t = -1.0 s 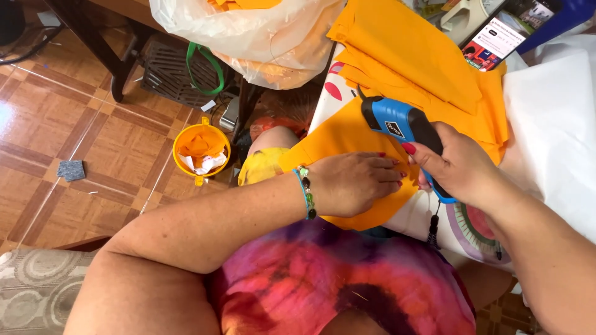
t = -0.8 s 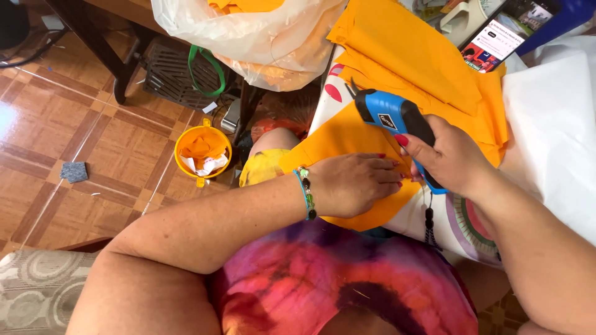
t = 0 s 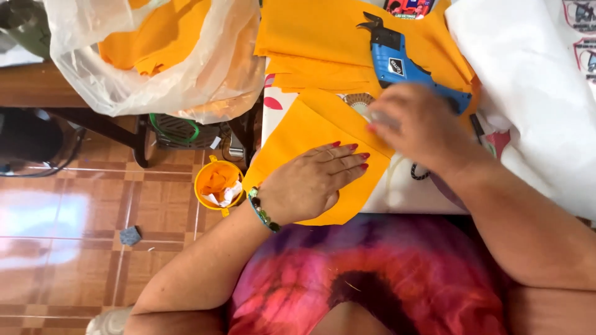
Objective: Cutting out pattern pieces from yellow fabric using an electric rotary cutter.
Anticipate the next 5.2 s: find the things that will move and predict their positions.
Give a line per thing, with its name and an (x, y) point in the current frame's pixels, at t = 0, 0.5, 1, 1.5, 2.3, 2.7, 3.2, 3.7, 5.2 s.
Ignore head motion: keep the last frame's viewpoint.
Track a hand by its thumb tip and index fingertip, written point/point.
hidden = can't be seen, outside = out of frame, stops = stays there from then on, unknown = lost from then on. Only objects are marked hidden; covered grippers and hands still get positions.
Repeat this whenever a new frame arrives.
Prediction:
blue and black electric cutter: (410, 74) (410, 74) (410, 74) (410, 74) (410, 74) (410, 74) (407, 75) (454, 160) (456, 181)
yellow fabric pattern piece: (317, 154) (320, 154) (323, 155) (322, 156) (325, 156) (326, 155) (329, 157) (323, 162) (322, 162)
left hand: (337, 189)/(366, 168) (340, 184)/(368, 167) (343, 182)/(370, 167) (344, 181)/(371, 166) (338, 184)/(370, 165) (342, 182)/(373, 165) (340, 182)/(373, 167) (335, 186)/(369, 168) (336, 185)/(355, 162)
right hand: (372, 121)/(375, 103) (361, 130)/(358, 119) (361, 130)/(362, 107) (356, 129)/(353, 117) (361, 139)/(346, 111) (384, 136)/(347, 120) (410, 107)/(420, 60) (465, 193)/(461, 136) (484, 214)/(469, 179)

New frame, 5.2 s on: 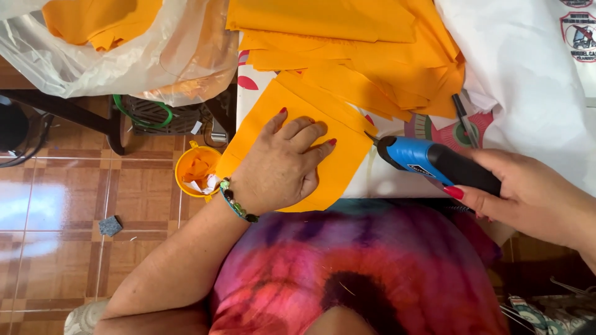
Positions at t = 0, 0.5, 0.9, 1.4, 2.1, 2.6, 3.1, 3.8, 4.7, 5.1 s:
blue and black electric cutter: (436, 162) (434, 160) (430, 157) (423, 153) (419, 148) (418, 147) (454, 174) (437, 174) (429, 173) (425, 169)
left hand: (313, 168)/(332, 144) (313, 168)/(334, 142) (315, 171)/(342, 145) (323, 174)/(353, 145) (318, 175)/(336, 134) stops
right hand: (462, 195)/(449, 160) (456, 193)/(441, 151) (452, 190)/(438, 156) (452, 185)/(434, 149) (444, 180)/(433, 148) (446, 179)/(434, 153) (483, 209)/(475, 170) (448, 202)/(453, 158) (446, 206)/(441, 161) (447, 204)/(441, 168)

